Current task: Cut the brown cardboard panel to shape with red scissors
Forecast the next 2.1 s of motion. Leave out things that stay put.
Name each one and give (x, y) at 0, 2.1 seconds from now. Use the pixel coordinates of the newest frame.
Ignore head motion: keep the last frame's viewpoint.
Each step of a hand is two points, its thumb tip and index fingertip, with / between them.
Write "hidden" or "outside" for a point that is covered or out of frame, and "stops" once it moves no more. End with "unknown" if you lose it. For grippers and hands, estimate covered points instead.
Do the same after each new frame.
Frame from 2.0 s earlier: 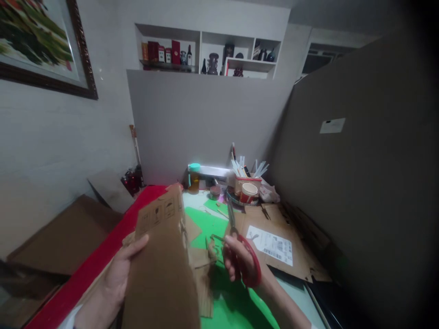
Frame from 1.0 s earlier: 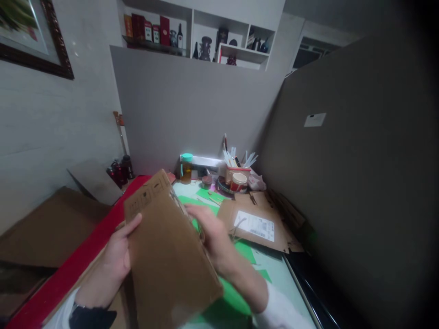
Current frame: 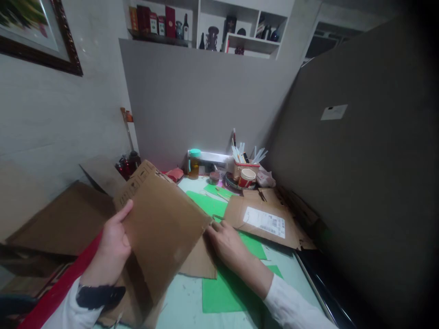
right hand: (205, 241)/(205, 232) (226, 248)/(226, 229)

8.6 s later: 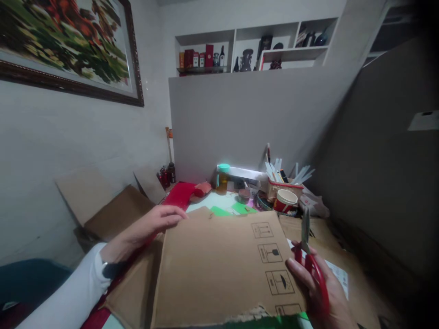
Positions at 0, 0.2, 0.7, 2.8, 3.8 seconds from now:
brown cardboard panel with printed symbols: (226, 270) (232, 247) (221, 243) (199, 230) (203, 233)
red-handled scissors: (309, 260) (313, 258) (296, 258) (260, 288) (263, 297)
left hand: (183, 217)/(186, 219) (176, 208)/(185, 207) (181, 209)/(192, 209) (192, 233)/(189, 209) (200, 239)/(196, 215)
right hand: (287, 254)/(291, 245) (291, 253)/(296, 244) (278, 255)/(279, 244) (248, 284)/(248, 298) (251, 288)/(248, 303)

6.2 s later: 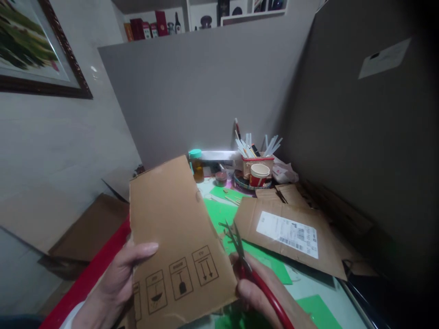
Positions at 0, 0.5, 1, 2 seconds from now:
brown cardboard panel with printed symbols: (177, 245) (167, 234) (167, 232) (166, 238)
red-handled scissors: (250, 272) (240, 289) (239, 293) (238, 300)
left hand: (161, 248)/(164, 221) (158, 245)/(155, 211) (156, 244)/(156, 213) (161, 249)/(161, 217)
right hand: (236, 277)/(224, 276) (232, 312)/(218, 301) unknown

